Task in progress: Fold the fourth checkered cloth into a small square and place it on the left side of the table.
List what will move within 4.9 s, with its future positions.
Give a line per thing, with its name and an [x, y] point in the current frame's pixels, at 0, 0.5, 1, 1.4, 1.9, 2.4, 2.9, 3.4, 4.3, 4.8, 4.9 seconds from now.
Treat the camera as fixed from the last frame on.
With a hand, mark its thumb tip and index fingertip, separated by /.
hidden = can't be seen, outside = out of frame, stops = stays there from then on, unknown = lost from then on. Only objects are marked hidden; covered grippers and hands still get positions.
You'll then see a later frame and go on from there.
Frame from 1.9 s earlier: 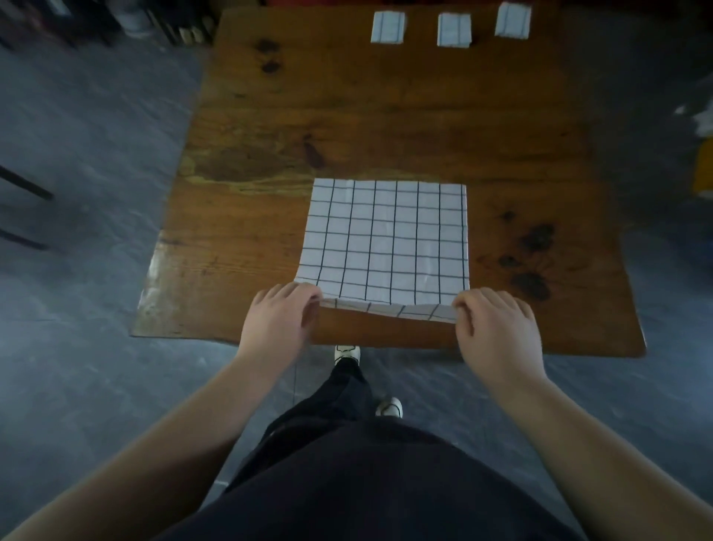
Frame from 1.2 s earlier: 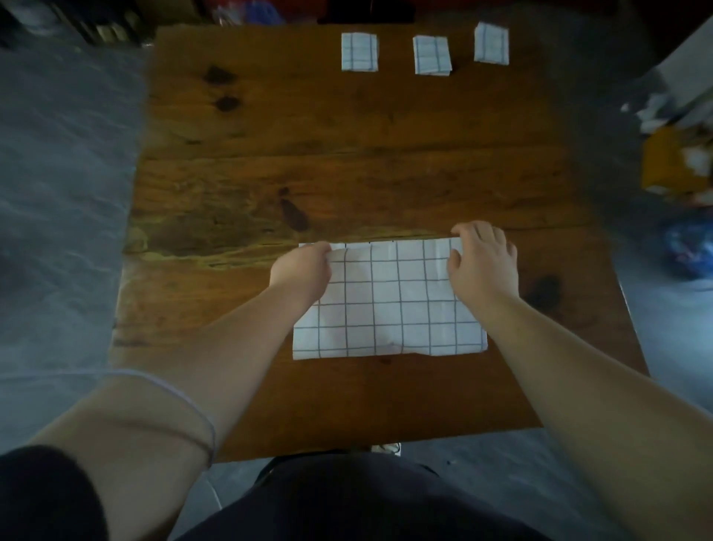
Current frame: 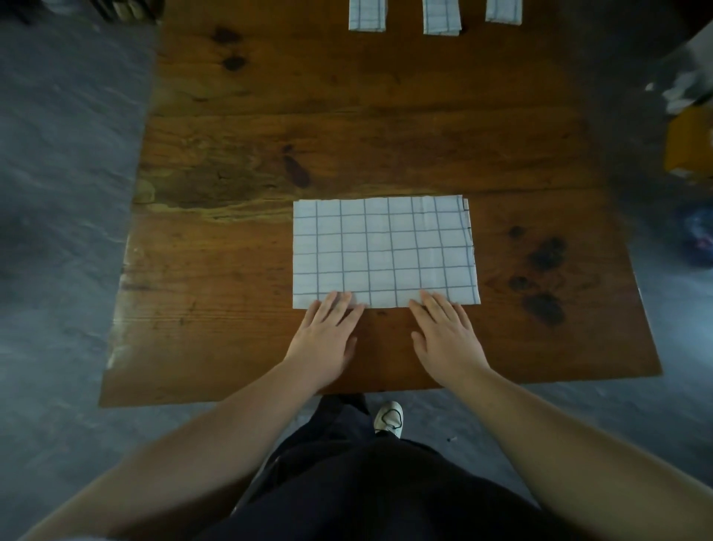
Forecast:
white checkered cloth: [384, 252] [382, 248] [380, 245] [397, 259] [435, 328] [593, 381] [655, 386] [553, 323] [529, 351] [508, 311] [510, 305]
left hand: [356, 330]/[361, 295] [362, 307]/[367, 298] [370, 301]/[370, 289] [381, 283]/[384, 279] [443, 282]/[443, 278] outside/[702, 285] outside outside outside/[652, 209] [442, 99]/[461, 139] [374, 62]/[415, 111]
right hand: [414, 327]/[412, 297] [407, 306]/[403, 303] [407, 293]/[404, 296] [416, 291]/[414, 278] [489, 288]/[474, 281] outside outside outside outside outside outside

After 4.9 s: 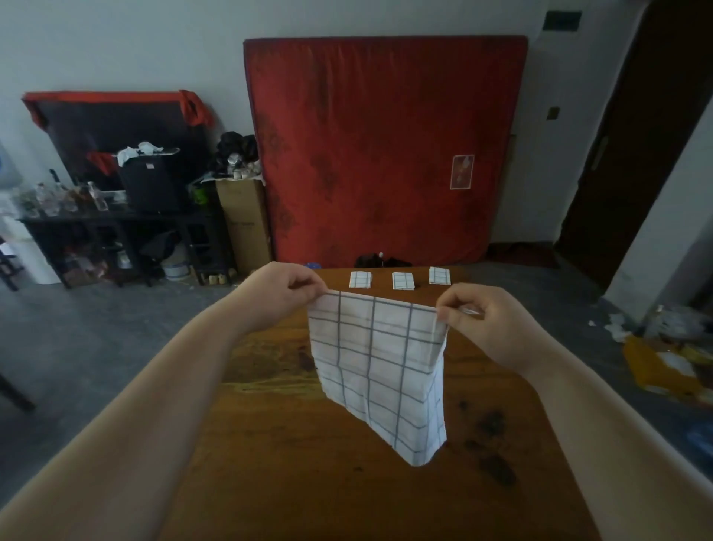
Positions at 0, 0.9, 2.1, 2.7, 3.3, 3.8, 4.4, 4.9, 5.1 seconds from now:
white checkered cloth: [380, 368] [420, 380] [420, 365] [429, 371] [419, 356] [411, 384] [419, 392] [431, 372] [456, 372]
left hand: [320, 286]/[329, 295] [427, 324]/[426, 317] [429, 286]/[436, 288] [432, 285]/[438, 290] [388, 269]/[395, 274] [424, 312]/[428, 315] [413, 325]/[419, 336] [421, 327]/[429, 331] [403, 336]/[412, 344]
right hand: [438, 311]/[432, 318] [437, 312]/[428, 301] [456, 303]/[447, 300] [470, 309]/[459, 304] [499, 308]/[487, 304] [426, 332]/[424, 315] [447, 321]/[449, 321] [458, 298]/[451, 305] [495, 284]/[484, 291]

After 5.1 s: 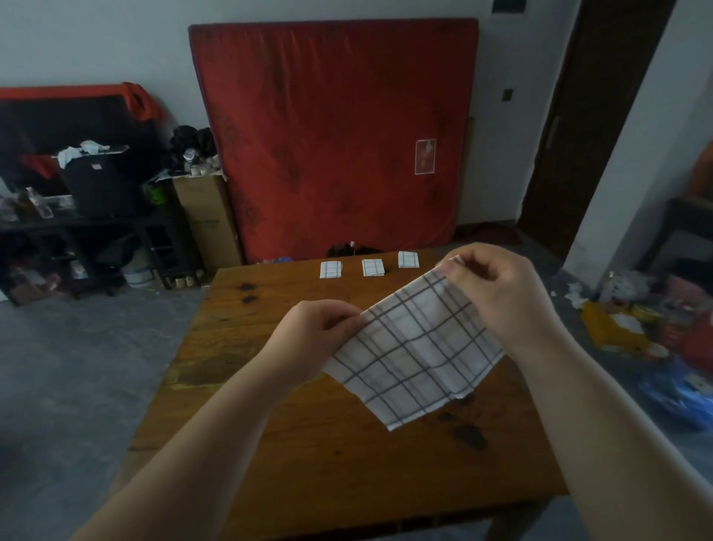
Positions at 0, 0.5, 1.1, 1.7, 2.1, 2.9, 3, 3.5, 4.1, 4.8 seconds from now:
white checkered cloth: [414, 346] [423, 325] [377, 390] [294, 339] [207, 279] [111, 196] [109, 186] [119, 213] [104, 238] [132, 254]
left hand: [364, 317]/[372, 324] [311, 322]/[320, 325] [393, 324]/[396, 322] [247, 327]/[258, 330] [156, 284]/[168, 264] [102, 105]/[121, 112] [93, 99]/[113, 104] [86, 95]/[94, 94] [86, 119]/[97, 129] [99, 185]/[110, 187]
right hand: [444, 258]/[434, 266] [465, 257]/[455, 268] [398, 314]/[392, 312] [320, 261]/[314, 261] [224, 181]/[216, 183] [16, 134]/outside [61, 113]/[31, 111] [116, 121]/[118, 134] [101, 144]/[96, 153] [131, 159]/[125, 160]

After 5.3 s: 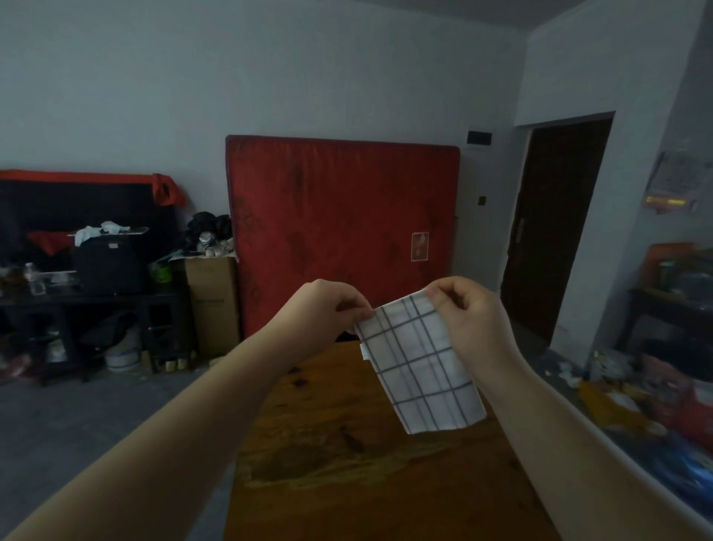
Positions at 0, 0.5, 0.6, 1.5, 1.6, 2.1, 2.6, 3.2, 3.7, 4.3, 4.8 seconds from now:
white checkered cloth: [420, 364] [402, 359] [399, 354] [369, 317] [357, 299] [396, 372] [350, 319] [367, 344] [384, 384] [396, 365] [409, 358]
left hand: [368, 311]/[373, 315] [395, 289]/[397, 293] [394, 290]/[397, 293] [354, 245]/[357, 252] [341, 236]/[344, 241] [405, 289]/[412, 296] [347, 255]/[350, 259] [368, 272]/[369, 279] [391, 309]/[387, 294] [389, 317]/[395, 312] [398, 308]/[401, 310]
right hand: [430, 285]/[420, 289] [409, 302]/[400, 308] [412, 305]/[401, 313] [430, 326]/[421, 335] [438, 334]/[430, 341] [403, 302]/[398, 327] [433, 347]/[423, 359] [404, 335]/[390, 334] [402, 334]/[391, 334] [413, 333]/[412, 316] [425, 319]/[420, 319]

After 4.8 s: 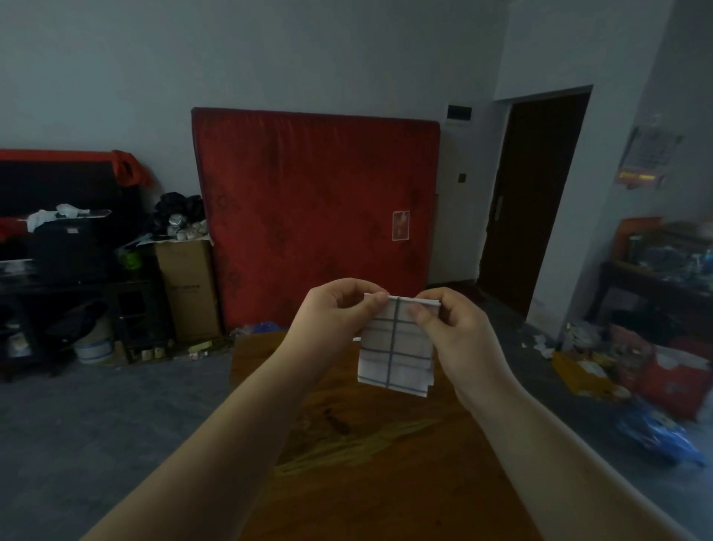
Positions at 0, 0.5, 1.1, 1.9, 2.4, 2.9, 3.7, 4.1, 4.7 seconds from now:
white checkered cloth: [397, 345] [395, 349] [370, 367] [389, 370] [381, 365] [405, 360] [481, 359] [648, 421] outside
left hand: [383, 291]/[387, 294] [389, 295]/[392, 302] [370, 299]/[374, 308] [372, 334]/[374, 342] [353, 311]/[363, 314] [371, 341]/[378, 350] [477, 386]/[490, 380] [626, 414]/[599, 389] outside
right hand: [413, 302]/[407, 303] [422, 299]/[409, 306] [384, 316]/[375, 317] [397, 305]/[392, 315] [393, 307]/[388, 318] [420, 300]/[411, 308] [493, 360]/[484, 356] [680, 426]/[665, 419] outside

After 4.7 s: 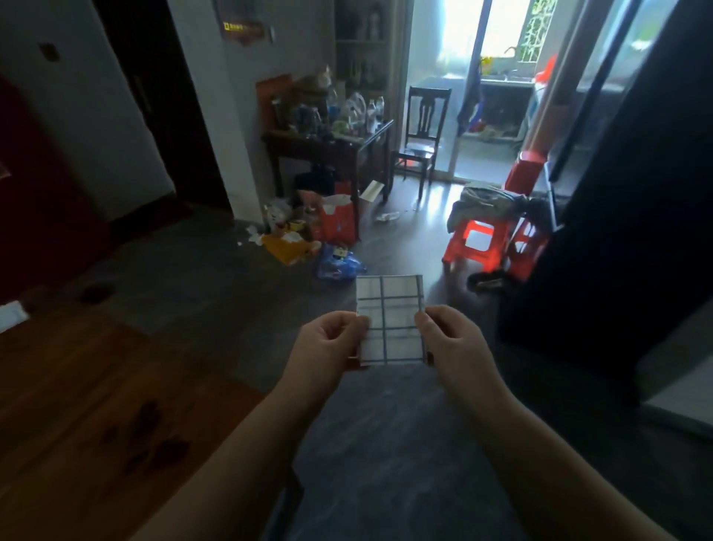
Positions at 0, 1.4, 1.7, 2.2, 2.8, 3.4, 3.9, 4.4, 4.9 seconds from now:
white checkered cloth: [390, 319] [261, 162] [192, 155] [62, 149] outside outside outside outside outside
left hand: [363, 319]/[372, 326] [251, 164]/[254, 164] [180, 155]/[184, 155] [48, 151]/[55, 152] outside outside outside outside outside
right hand: [417, 313]/[406, 319] [270, 159]/[271, 161] [203, 154]/[202, 155] [75, 147]/[76, 149] outside outside outside outside outside

